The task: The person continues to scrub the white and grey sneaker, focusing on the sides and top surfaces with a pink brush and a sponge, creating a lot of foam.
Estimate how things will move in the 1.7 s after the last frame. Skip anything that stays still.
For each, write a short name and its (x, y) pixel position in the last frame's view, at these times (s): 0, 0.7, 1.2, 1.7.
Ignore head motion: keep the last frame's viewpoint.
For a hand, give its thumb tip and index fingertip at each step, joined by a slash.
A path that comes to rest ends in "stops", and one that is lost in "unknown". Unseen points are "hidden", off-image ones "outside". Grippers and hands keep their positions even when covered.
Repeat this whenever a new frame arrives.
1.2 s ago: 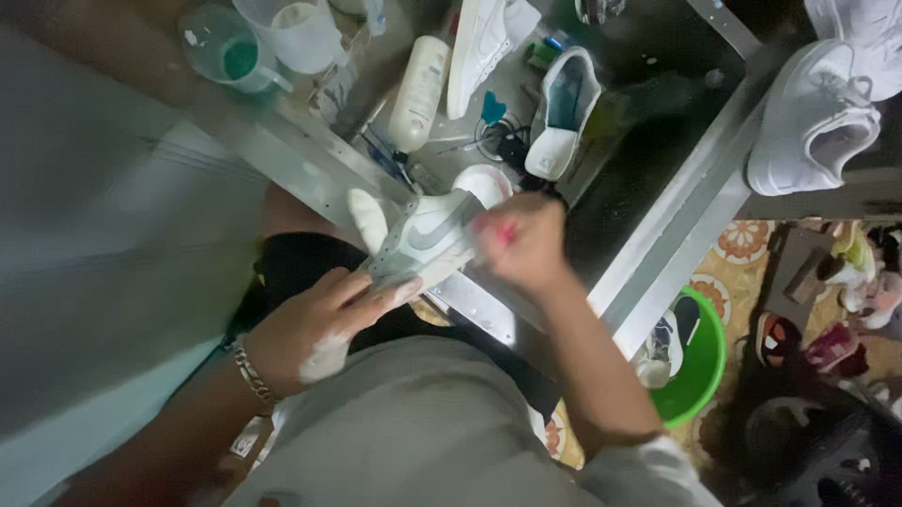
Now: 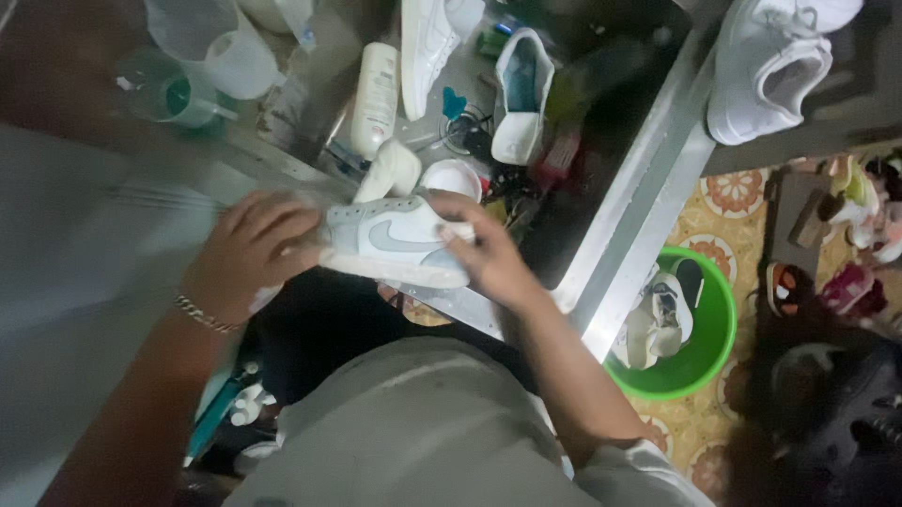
white and grey sneaker: (395, 242) (365, 230) (382, 223) (363, 244)
left hand: (314, 242)/(325, 240) (315, 258)/(304, 233) (344, 283)/(360, 260) (362, 246)/(370, 250)
right hand: (447, 226)/(444, 207) (516, 208)/(525, 210) (507, 213)/(520, 221) (475, 211)/(484, 194)

